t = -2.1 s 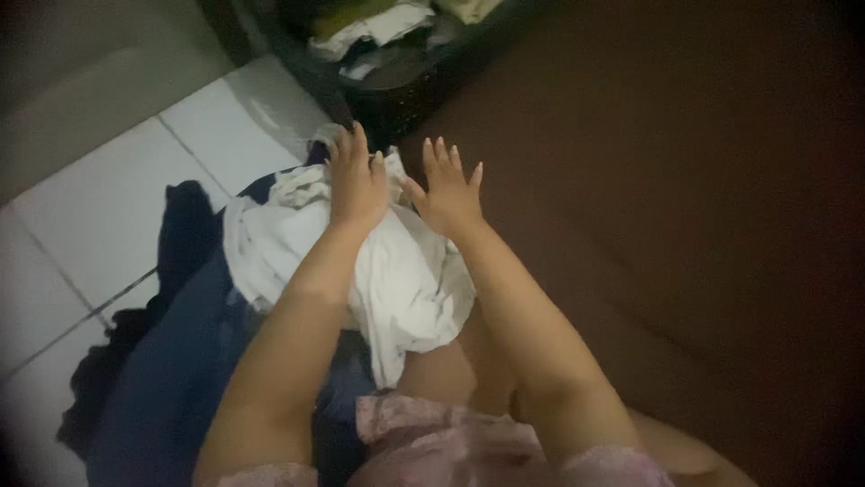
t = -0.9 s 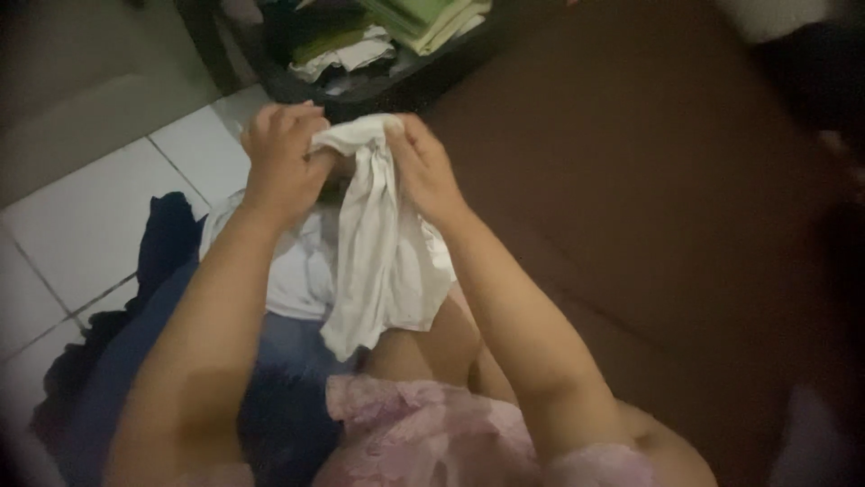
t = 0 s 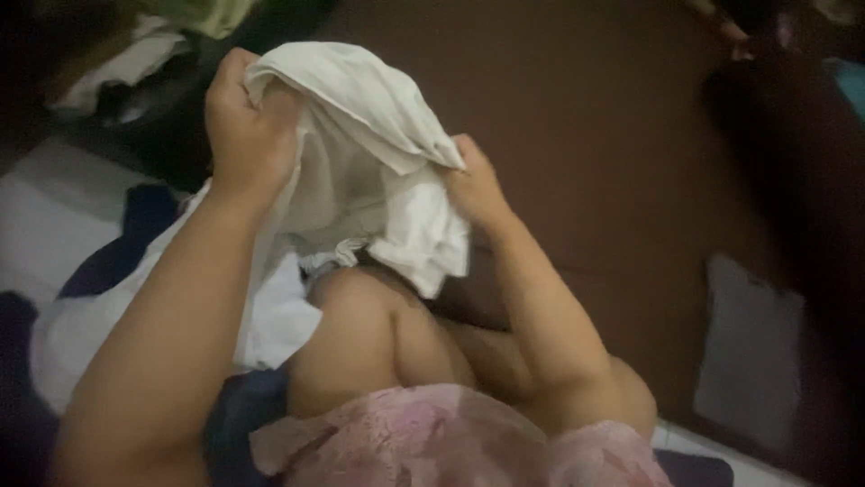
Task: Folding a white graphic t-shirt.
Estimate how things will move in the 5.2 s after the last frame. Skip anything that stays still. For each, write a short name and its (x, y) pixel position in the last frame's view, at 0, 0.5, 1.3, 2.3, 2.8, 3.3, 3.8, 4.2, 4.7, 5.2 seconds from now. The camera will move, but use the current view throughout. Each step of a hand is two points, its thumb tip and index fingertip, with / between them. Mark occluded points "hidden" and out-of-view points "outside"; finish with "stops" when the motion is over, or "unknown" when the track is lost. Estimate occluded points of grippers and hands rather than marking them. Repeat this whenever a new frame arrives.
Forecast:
white graphic t-shirt: (354, 162) (471, 230) (496, 233) (471, 235) (459, 239) (470, 248) (446, 215) (432, 219) (442, 222) (440, 215)
left hand: (283, 87)/(279, 81) (393, 192)/(390, 143) (419, 151)/(404, 91) (299, 202)/(294, 193) (385, 239)/(332, 193) (393, 248)/(339, 236) (383, 163)/(332, 126) (553, 394)/(538, 368) (484, 278)/(490, 283) (506, 286)/(493, 252)
right hand: (439, 159)/(436, 149) (584, 221)/(585, 210) (639, 255)/(646, 247) (645, 290)/(639, 289) (625, 293)/(627, 291) (557, 274)/(582, 246) (583, 269)/(583, 274) (585, 291)/(592, 298) (604, 280)/(606, 297) (528, 305)/(522, 301)

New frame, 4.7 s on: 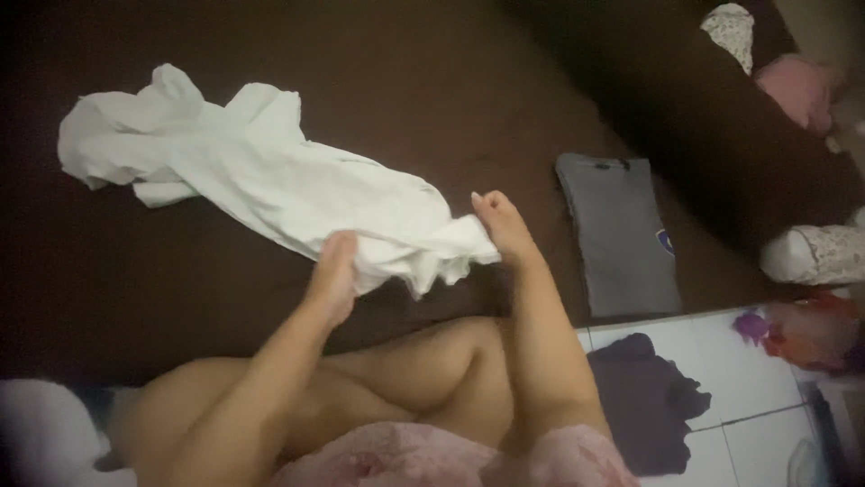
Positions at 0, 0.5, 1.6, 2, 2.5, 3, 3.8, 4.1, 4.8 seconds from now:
white graphic t-shirt: (291, 192) (274, 188) (294, 215) (291, 226) (291, 216) (301, 241) (327, 261) (337, 272) (347, 297)
left hand: (352, 239)/(363, 241) (362, 246)/(337, 214) (296, 306)/(269, 261) (307, 270)/(319, 259) (277, 281)/(279, 264) (317, 305)/(279, 257) (340, 286)/(337, 247) (326, 284)/(317, 238) (294, 233)/(325, 233)
right hand: (472, 199)/(479, 214) (403, 252)/(397, 249) (428, 229)/(419, 217) (402, 274)/(404, 235) (417, 227)/(407, 225) (414, 256)/(406, 242) (387, 270)/(375, 254) (388, 244)/(367, 223) (378, 247)/(383, 244)

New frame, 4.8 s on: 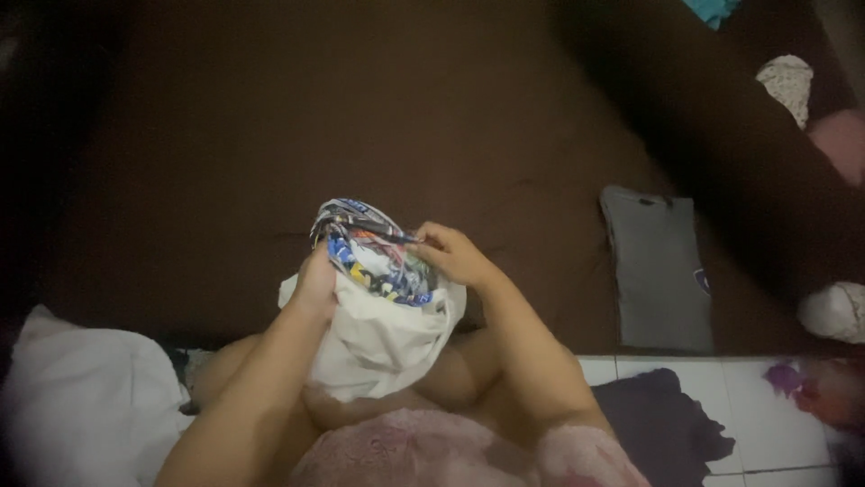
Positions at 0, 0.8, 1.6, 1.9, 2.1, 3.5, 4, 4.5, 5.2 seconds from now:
white graphic t-shirt: (378, 295) (391, 276) (397, 268) (393, 268) (389, 270) (362, 248) (332, 236) (314, 238) (299, 253)
left hand: (336, 231)/(363, 233) (347, 244)/(374, 242) (363, 244)/(389, 246) (335, 246)/(376, 235) (330, 252)/(369, 222) (257, 286)/(226, 306) (96, 219)/(94, 223) (215, 231)/(193, 221) (434, 301)/(428, 286)
right hand: (411, 251)/(415, 249) (401, 270)/(410, 247) (420, 270)/(441, 234) (450, 237)/(457, 240) (454, 245)/(459, 239) (533, 226)/(546, 228) (567, 211)/(554, 218) (521, 227)/(513, 233) (518, 224)/(518, 234)

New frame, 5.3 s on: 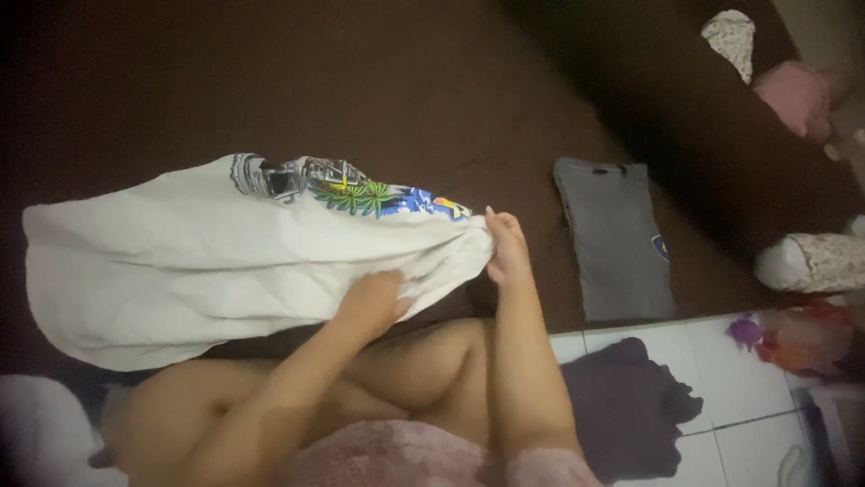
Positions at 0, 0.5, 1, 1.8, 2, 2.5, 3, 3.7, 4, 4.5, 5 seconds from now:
white graphic t-shirt: (264, 257) (252, 256) (254, 264) (226, 249) (227, 252) (223, 257) (283, 254) (276, 261) (277, 258) (291, 263) (279, 261)
left hand: (410, 299)/(399, 286) (391, 261)/(373, 233) (397, 279)/(374, 255) (60, 225)/outside (45, 249)/(7, 234) (19, 245)/outside (6, 248)/outside (130, 261)/(107, 241) (300, 301)/(300, 267) (220, 223)/(201, 225) (284, 247)/(295, 243)
right hand: (490, 214)/(494, 217) (444, 256)/(441, 267) (486, 214)/(467, 217) (412, 253)/(409, 240) (376, 285)/(379, 239) (406, 225)/(400, 229) (593, 214)/(584, 208) (401, 252)/(406, 227) (415, 236)/(410, 224) (459, 208)/(461, 210) (378, 256)/(377, 229)

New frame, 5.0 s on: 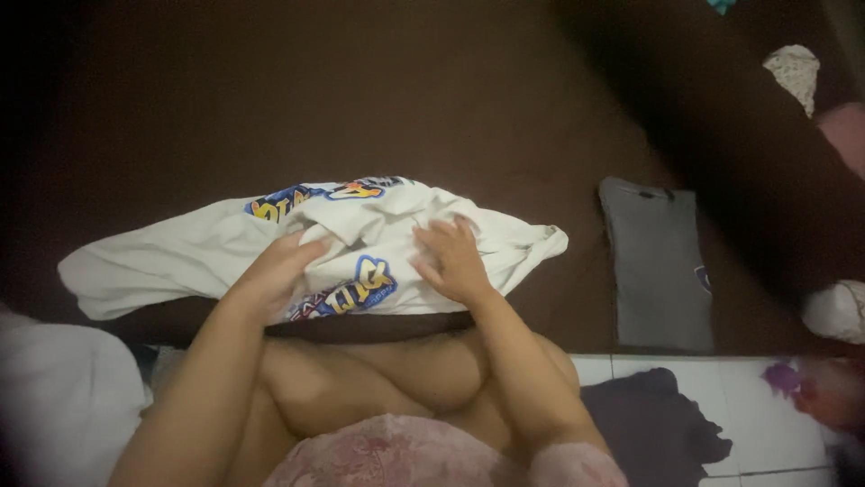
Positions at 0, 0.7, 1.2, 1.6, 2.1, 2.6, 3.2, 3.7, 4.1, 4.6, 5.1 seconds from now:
white graphic t-shirt: (322, 254) (320, 254) (322, 257) (327, 256) (330, 264) (340, 265) (343, 265) (339, 263) (329, 261) (314, 263) (325, 262)
left hand: (328, 241)/(338, 239) (360, 275)/(353, 248) (387, 308)/(399, 297) (384, 320)/(384, 268) (336, 254)/(341, 239) (298, 243)/(304, 229) (319, 253)/(317, 264) (230, 212)/(231, 222) (146, 221)/(137, 222) (392, 297)/(393, 251) (198, 239)/(187, 223)
right hand: (415, 259)/(417, 232) (402, 292)/(410, 252) (437, 239)/(428, 231) (448, 230)/(424, 225) (447, 247)/(443, 220) (486, 240)/(468, 241) (451, 243)/(432, 236) (500, 230)/(504, 212) (535, 228)/(545, 221) (530, 255)/(563, 249) (541, 247)/(549, 248)

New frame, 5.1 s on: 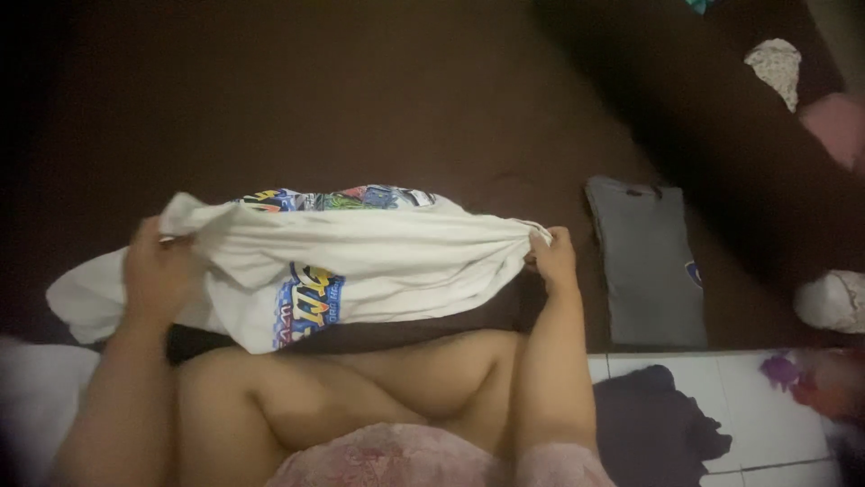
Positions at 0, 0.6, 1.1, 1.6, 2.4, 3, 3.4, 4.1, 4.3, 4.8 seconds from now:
left hand: (190, 245)/(179, 230) (251, 272)/(241, 225) (184, 285)/(181, 278) (279, 259)/(256, 250) (108, 219)/(89, 216) (85, 231)/(27, 204) (154, 244)/(125, 226) (195, 283)/(170, 251) (169, 286)/(141, 241) (160, 284)/(124, 267)
right hand: (531, 234)/(540, 235) (541, 237)/(548, 237) (565, 223)/(561, 229) (570, 230)/(563, 232) (505, 241)/(517, 221) (554, 217)/(553, 212) (531, 240)/(557, 215) (604, 229)/(616, 216) (566, 244)/(580, 219) (557, 234)/(564, 219)

